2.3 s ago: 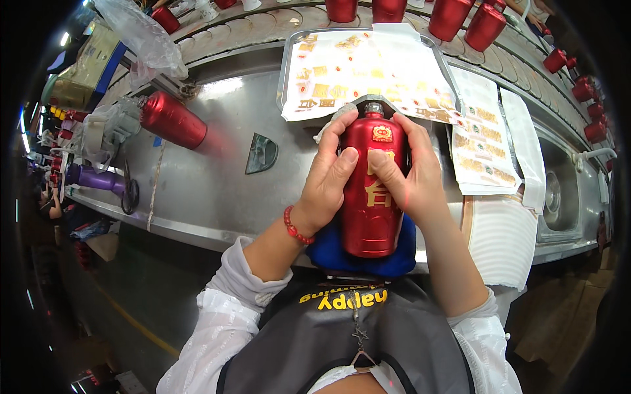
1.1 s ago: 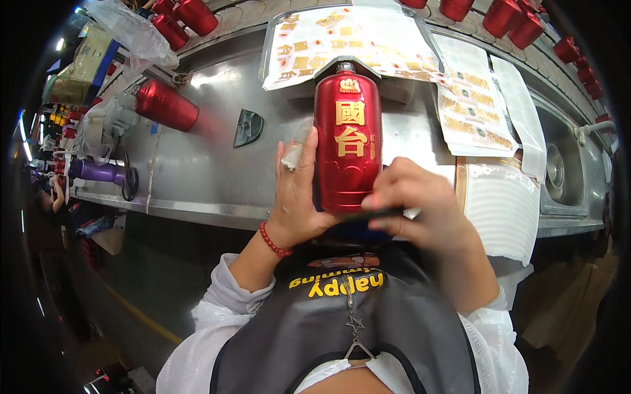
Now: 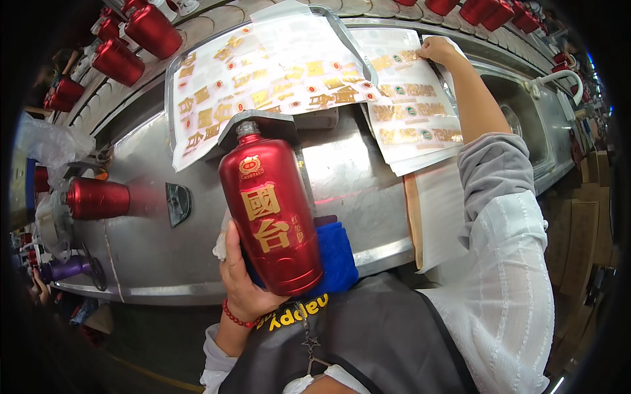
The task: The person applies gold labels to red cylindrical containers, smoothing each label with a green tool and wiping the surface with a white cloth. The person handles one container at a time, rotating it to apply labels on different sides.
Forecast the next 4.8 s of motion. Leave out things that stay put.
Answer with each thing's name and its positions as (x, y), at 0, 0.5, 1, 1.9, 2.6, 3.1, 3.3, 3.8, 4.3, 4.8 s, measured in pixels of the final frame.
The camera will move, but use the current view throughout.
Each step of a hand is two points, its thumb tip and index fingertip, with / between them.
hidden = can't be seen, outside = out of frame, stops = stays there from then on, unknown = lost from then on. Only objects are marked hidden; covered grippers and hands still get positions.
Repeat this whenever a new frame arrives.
green scraper: hidden hidden (410, 245) (381, 212) (374, 229) (368, 244) (334, 268) (330, 263) (358, 236) hidden
gold dragon label with green seal: (397, 58) (395, 63) (284, 288) (295, 241) (294, 241) (296, 238) (295, 239) (295, 238) (297, 234) (301, 236)
left hand: (306, 275)/(230, 218) (253, 260)/(221, 184) (267, 299)/(267, 293) (263, 253)/(260, 254) (264, 253)/(257, 255) (280, 259)/(234, 203) (284, 265)/(235, 201) (282, 265)/(237, 201) (294, 278)/(241, 213) (299, 267)/(262, 238)
right hand: (414, 55)/(421, 52) (412, 31)/(433, 26) (366, 248)/(387, 242) (351, 212)/(367, 214) (333, 247)/(318, 221) (344, 255)/(346, 216) (325, 267)/(328, 255) (329, 249)/(328, 233) (357, 227)/(356, 209) (327, 256)/(308, 234)

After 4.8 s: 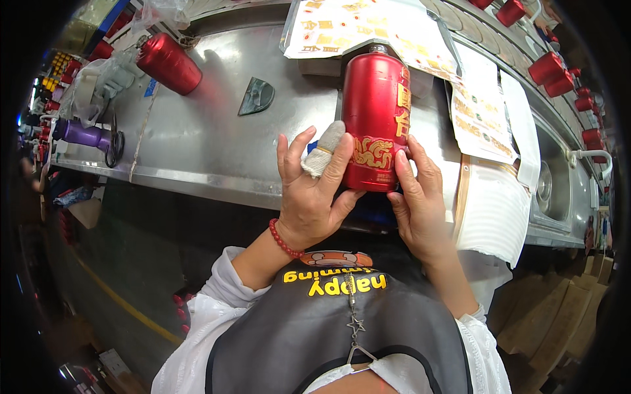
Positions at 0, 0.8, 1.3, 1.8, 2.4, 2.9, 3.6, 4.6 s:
red bottle with gold characters: (375, 120) (382, 119) (388, 120) (381, 118) (379, 119) (380, 119) (383, 120) (374, 119)
green scraper: hidden hidden hidden (413, 165) hidden hidden (423, 175) (392, 157)
gold dragon label with green seal: (385, 154) (394, 139) (396, 120) (381, 151) (362, 150) (369, 151) (369, 152) (352, 145)
left hand: (361, 191)/(352, 138) (375, 188)/(348, 107) (380, 168)/(337, 93) (371, 183)/(378, 121) (372, 190)/(350, 116) (376, 192)/(358, 116) (367, 203)/(350, 133) (361, 184)/(332, 112)
right hand: (388, 192)/(392, 153) (388, 185)/(422, 132) (393, 176)/(415, 125) (384, 188)/(396, 149) (385, 189)/(402, 148) (397, 187)/(415, 150) (422, 162)/(425, 156) (398, 169)/(405, 156)

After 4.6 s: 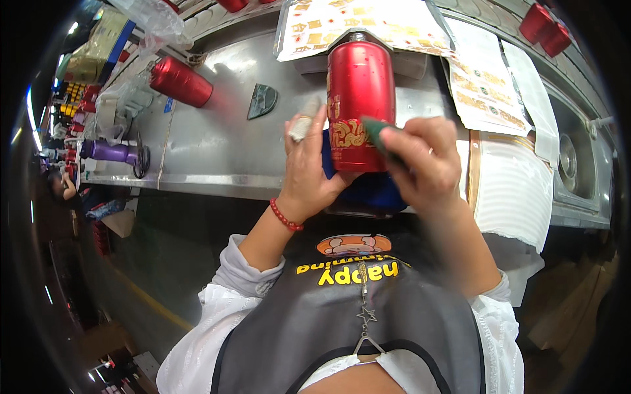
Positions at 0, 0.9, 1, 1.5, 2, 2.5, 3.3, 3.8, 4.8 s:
red bottle with gold characters: (361, 104) (367, 104) (366, 105) (366, 103) (366, 103) (356, 92) (367, 105) stops
green scraper: (381, 138) (392, 160) (382, 153) (399, 143) (417, 144) (366, 130) (422, 142) hidden hidden
gold dragon label with green seal: (347, 133) (376, 137) (360, 135) (360, 136) (370, 132) (372, 133) stops
stack of gold-striped sheets: (512, 189) (512, 189) (512, 189) (512, 189) (512, 189) (512, 189) (512, 189) (512, 189) (521, 199)
left hand: (362, 170)/(321, 104) (369, 177)/(328, 99) (372, 177)/(326, 99) (376, 173)/(337, 94) (370, 139)/(329, 90) (338, 140)/(328, 101) (361, 178)/(327, 114) (391, 180)/(421, 175) (458, 228)/(466, 199)
right hand: (391, 150)/(390, 134) (390, 174)/(387, 154) (388, 172)/(381, 150) (397, 122)/(402, 115) (421, 127)/(420, 111) (364, 109)/(361, 86) (424, 125)/(425, 120) (496, 221)/(499, 210) (506, 231)/(515, 223)

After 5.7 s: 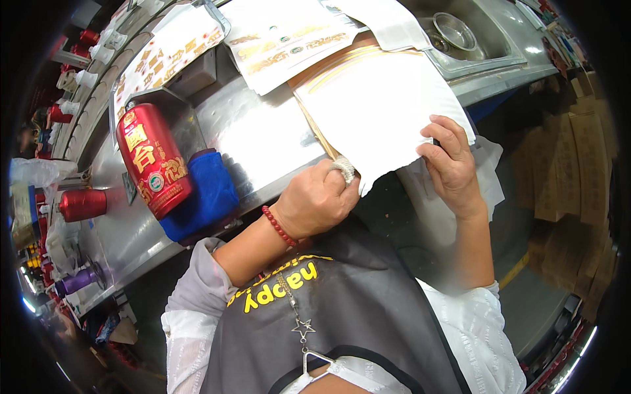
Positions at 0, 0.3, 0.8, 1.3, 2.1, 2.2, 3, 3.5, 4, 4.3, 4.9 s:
stack of gold-striped sheets: (383, 110) (398, 92) (397, 117) (400, 120) (394, 115) (393, 114) (394, 126) stops
stack of dragon label sheets: (286, 41) (286, 41) (286, 41) (279, 24) (278, 20) (279, 20) (285, 33) stops
narrow white cover sheet: (385, 20) (385, 20) (385, 20) (385, 20) (385, 20) (385, 20) (385, 20) (357, 1) (363, 8) (363, 8) outside
left hand: (347, 186)/(352, 176) (348, 158)/(361, 136) (381, 202)/(385, 193) (313, 52)/(315, 45) (311, 33)/(312, 28) (310, 33)/(311, 27) (335, 93)/(346, 84) (327, 119)/(326, 111) (325, 135)/(331, 122) (323, 141)/(333, 121) (244, 196)/(253, 149)
right hand: (430, 152)/(427, 151) (454, 130)/(449, 128) (443, 163)/(444, 161) (436, 146)/(426, 144) (420, 132)/(413, 123) (420, 133)/(413, 124) (474, 154)/(464, 146) (372, 40)/(386, 28) (383, 38)/(390, 33) (387, 32)/(391, 31) outside

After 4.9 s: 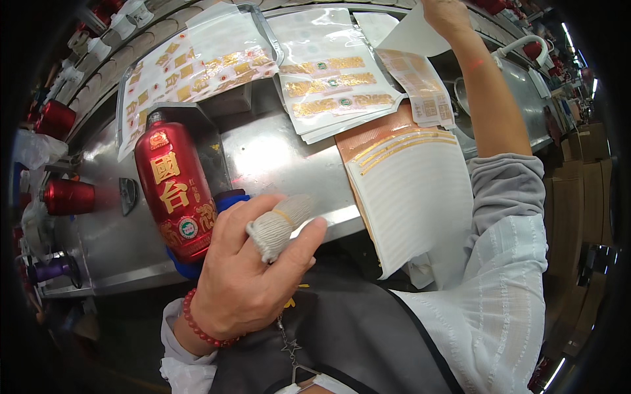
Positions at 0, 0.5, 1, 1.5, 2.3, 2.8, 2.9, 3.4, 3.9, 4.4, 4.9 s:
gold dragon label with green seal: (188, 228) (188, 228) (188, 228) (188, 228) (188, 228) (188, 228) (188, 228) (188, 228) (188, 228) (188, 228) (193, 210)
narrow white cover sheet: (414, 35) (383, 36) (422, 43) (507, 74) hidden hidden hidden hidden hidden hidden hidden
thin gold strip: hidden hidden hidden hidden hidden hidden hidden (368, 144) (372, 144) (375, 145) (378, 127)
left hand: (290, 260)/(319, 227) (221, 274)/(217, 246) (217, 266)/(215, 240) (248, 259)/(254, 235) (300, 249)/(316, 231) (289, 245)/(301, 226) (284, 245)/(295, 227) (312, 254)/(323, 243) (299, 273)/(308, 264) (260, 280)/(253, 269) (210, 238)/(153, 203)
right hand: (429, 4)/outside (388, 60)/(393, 48) (431, 38)/(425, 31) (525, 79)/(520, 64) (507, 220)/(503, 220) (440, 88)/(435, 93) (440, 85)/(439, 89) (402, 145)/(391, 131) (390, 146)/(386, 128) (393, 148)/(396, 135) (392, 131)/(392, 130)

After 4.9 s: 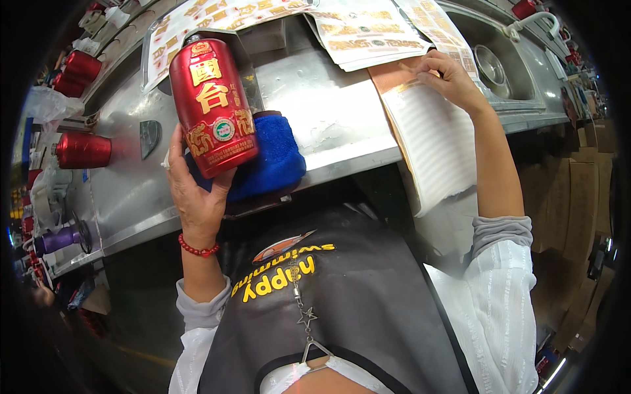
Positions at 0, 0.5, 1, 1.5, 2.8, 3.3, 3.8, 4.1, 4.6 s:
red bottle with gold characters: (213, 106) (217, 105) (213, 107) (199, 113) (212, 104) stops
green scraper: hidden hidden (311, 109) (279, 127) hidden hidden hidden hidden hidden
gold dragon label with green seal: (223, 130) (233, 131) (230, 133) (208, 136) (223, 127) stops
thin gold strip: (406, 71) (361, 95) (278, 160) (253, 181) (234, 161) (235, 160) (239, 158) (236, 158) (255, 154)
left hand: (237, 164)/(178, 127) (246, 166)/(188, 116) (252, 172)/(199, 126) (231, 195)/(211, 153) (214, 167)/(211, 173) (213, 166)/(212, 171) (202, 179)/(195, 170) (222, 189)/(203, 168) (244, 189)/(244, 185)
right hand: (419, 76)/(419, 76) (384, 100)/(382, 96) (313, 160)/(290, 157) (281, 178)/(259, 178) (256, 152)/(273, 146) (256, 150)/(273, 144) (255, 152)/(277, 142) (252, 153)/(275, 142) (268, 148)/(292, 148)

